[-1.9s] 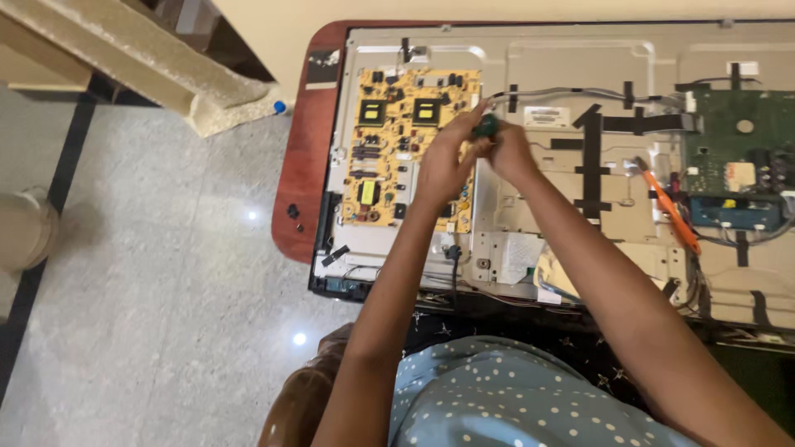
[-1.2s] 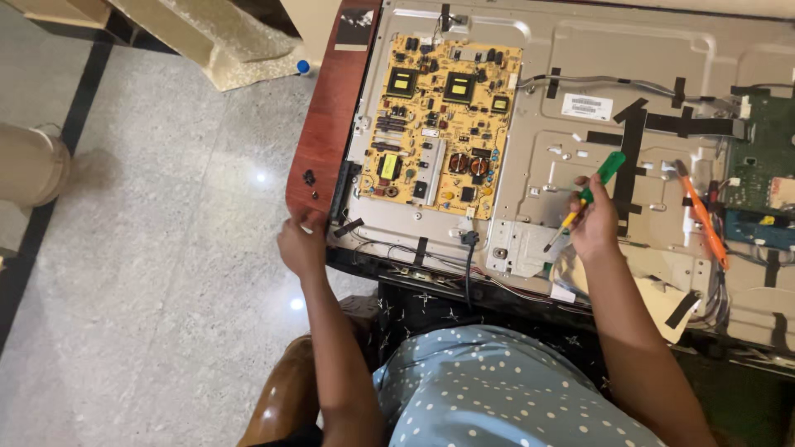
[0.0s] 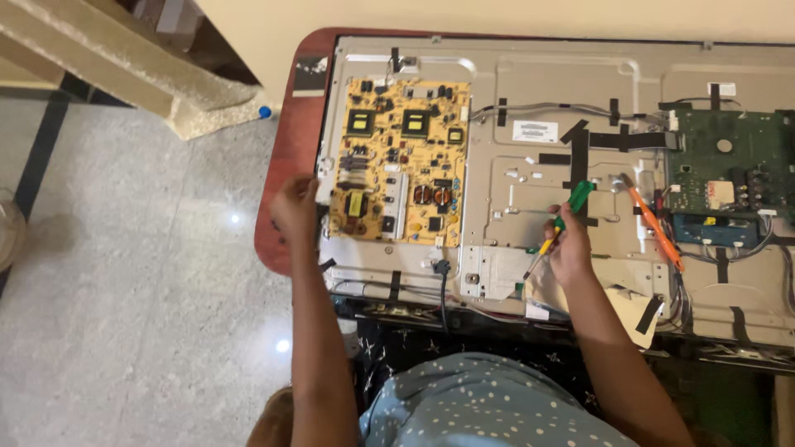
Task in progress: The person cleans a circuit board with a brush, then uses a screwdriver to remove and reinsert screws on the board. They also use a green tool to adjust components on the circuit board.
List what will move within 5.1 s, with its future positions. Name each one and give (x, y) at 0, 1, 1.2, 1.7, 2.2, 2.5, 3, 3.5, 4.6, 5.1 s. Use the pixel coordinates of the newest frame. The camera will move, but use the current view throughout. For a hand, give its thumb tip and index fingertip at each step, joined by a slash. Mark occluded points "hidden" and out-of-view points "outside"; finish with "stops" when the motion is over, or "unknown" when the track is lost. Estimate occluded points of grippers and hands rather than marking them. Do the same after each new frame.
green-handled screwdriver: (562, 221) (546, 226) (544, 229) (545, 229) (549, 217) (583, 98) (497, 58) (490, 59) (515, 34) (484, 83)
left hand: (316, 182)/(311, 180) (465, 86)/(457, 86) stops
right hand: (568, 208)/(553, 215) (540, 220)/(532, 223) (539, 221)/(531, 226) (539, 222)/(529, 226) (550, 216)/(535, 218) (588, 101)/(579, 92) (496, 58)/(494, 51) (489, 59)/(486, 51) (499, 32)/(505, 28) (468, 92)/(480, 87)

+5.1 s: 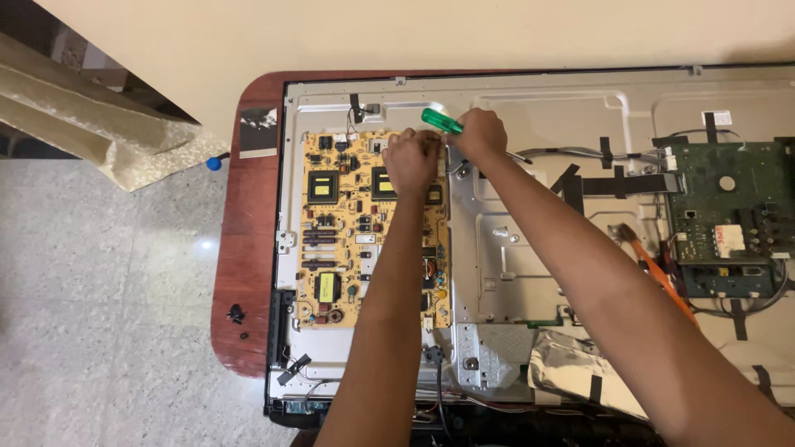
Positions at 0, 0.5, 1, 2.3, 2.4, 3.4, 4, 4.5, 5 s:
green-handled screwdriver: (462, 130) (456, 133) (452, 130) (469, 108) (472, 106) (460, 104) (446, 109) stops
left hand: (437, 143)/(434, 139) (433, 146)/(429, 141) (433, 144)/(431, 141) (442, 142)/(437, 139) (442, 142)/(437, 138) (445, 142)/(439, 135) (441, 141)/(437, 133) (452, 137)/(436, 108) (463, 120)/(448, 98)
right hand: (445, 141)/(458, 134) (444, 142)/(451, 133) (443, 144)/(450, 134) (465, 108)/(465, 95) (466, 107)/(466, 94) (435, 113)/(463, 96) (447, 87)/(424, 73) (432, 98)/(442, 83) (450, 102)/(453, 82)

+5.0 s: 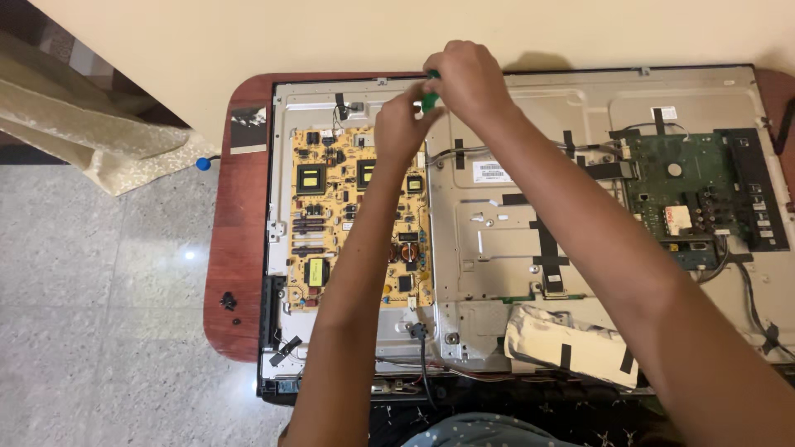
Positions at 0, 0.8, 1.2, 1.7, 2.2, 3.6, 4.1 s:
green-handled screwdriver: (429, 101) (436, 98) (428, 107) (431, 103) (427, 102) (419, 105) (411, 104)
left hand: (443, 109)/(428, 88) (444, 102)/(439, 91) (443, 106)/(434, 83) (436, 113)/(431, 98) (438, 113)/(430, 100) (433, 112)/(421, 110) (423, 115)/(418, 115)
right hand: (430, 91)/(432, 72) (431, 83)/(449, 81) (430, 88)/(441, 83) (440, 92)/(445, 82) (433, 95)/(423, 79) (425, 96)/(425, 89) (408, 97)/(427, 97)

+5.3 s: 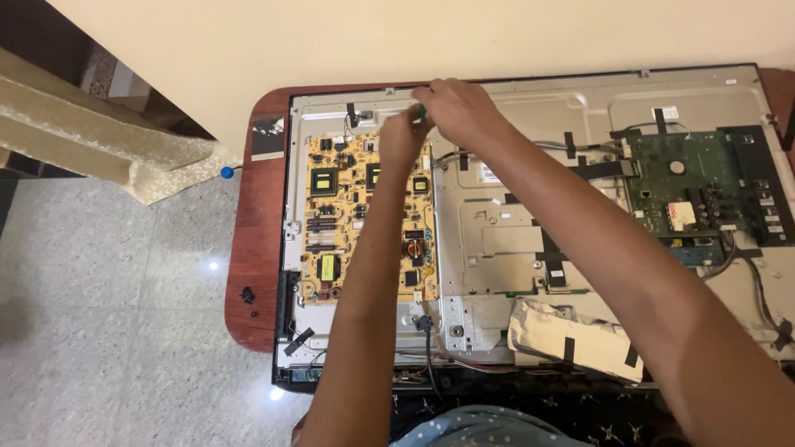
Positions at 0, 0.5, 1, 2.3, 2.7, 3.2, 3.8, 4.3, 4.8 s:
green-handled screwdriver: (420, 114) (432, 114) (427, 121) (583, 245) (590, 255) (624, 261) (642, 279) (716, 326) (769, 338)
cream foil-backed sheet with black tape: (575, 339) (575, 339) (575, 339) (575, 339) (575, 339) (575, 339) (575, 339) (575, 363) (551, 325)
left hand: (434, 121)/(426, 116) (441, 114)/(434, 104) (442, 122)/(434, 116) (312, 316)/(287, 301) (293, 318)/(279, 309) (251, 297)/(240, 298) outside (563, 396)/(561, 363) (526, 341)/(526, 337)
right hand: (427, 111)/(431, 103) (430, 95)/(450, 94) (433, 106)/(438, 100) (624, 253)/(602, 268) (625, 268)/(607, 287) (655, 282)/(636, 300) (668, 294)/(644, 294) (761, 311)/(727, 317) outside/(783, 332)

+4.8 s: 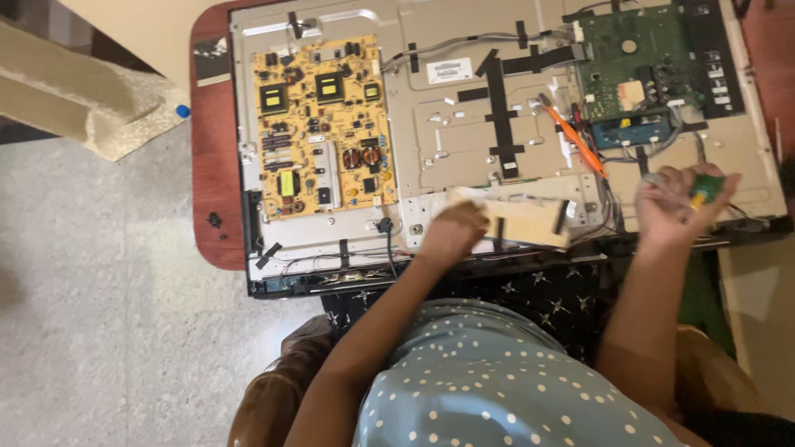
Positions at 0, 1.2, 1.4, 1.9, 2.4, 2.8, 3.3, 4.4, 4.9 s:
green-handled screwdriver: (702, 194) (565, 153) (536, 153) (529, 154) (527, 153) (530, 152) (475, 147) (480, 153) (480, 153)
orange toothbrush: (573, 135) (573, 135) (573, 135) (573, 135) (573, 135) (573, 135) (573, 135) (655, 103) (664, 119)
cream foil-backed sheet with black tape: (509, 217) (433, 117) stops
left hand: (482, 230)/(483, 226) (469, 173)/(465, 152) (498, 195)/(480, 166) (497, 197)/(482, 169) (498, 197)/(483, 168) (497, 200)/(483, 168) (464, 206)/(454, 177) (459, 206)/(453, 179) (462, 208)/(459, 183)
right hand: (743, 176)/(713, 185) (615, 136)/(604, 135) (549, 138)/(555, 135) (535, 140)/(545, 134) (532, 141)/(544, 133) (537, 142)/(549, 133) (505, 157)/(501, 147) (642, 142)/(648, 128) (644, 149)/(644, 139)

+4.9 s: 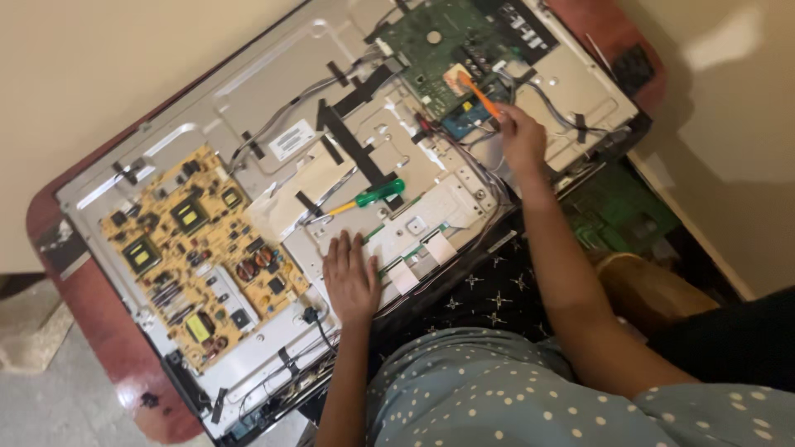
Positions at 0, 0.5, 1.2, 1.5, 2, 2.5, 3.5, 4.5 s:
orange toothbrush: (487, 103) (448, 101) (390, 115) (465, 148) (465, 150) (459, 152) (478, 151) (497, 143)
right hand: (501, 118)/(496, 109) (466, 125)/(471, 115) (425, 134)/(428, 121) (508, 151)/(500, 141) (502, 153)/(497, 139) (493, 152)/(491, 139) (511, 152)/(511, 139) (529, 143)/(527, 133)

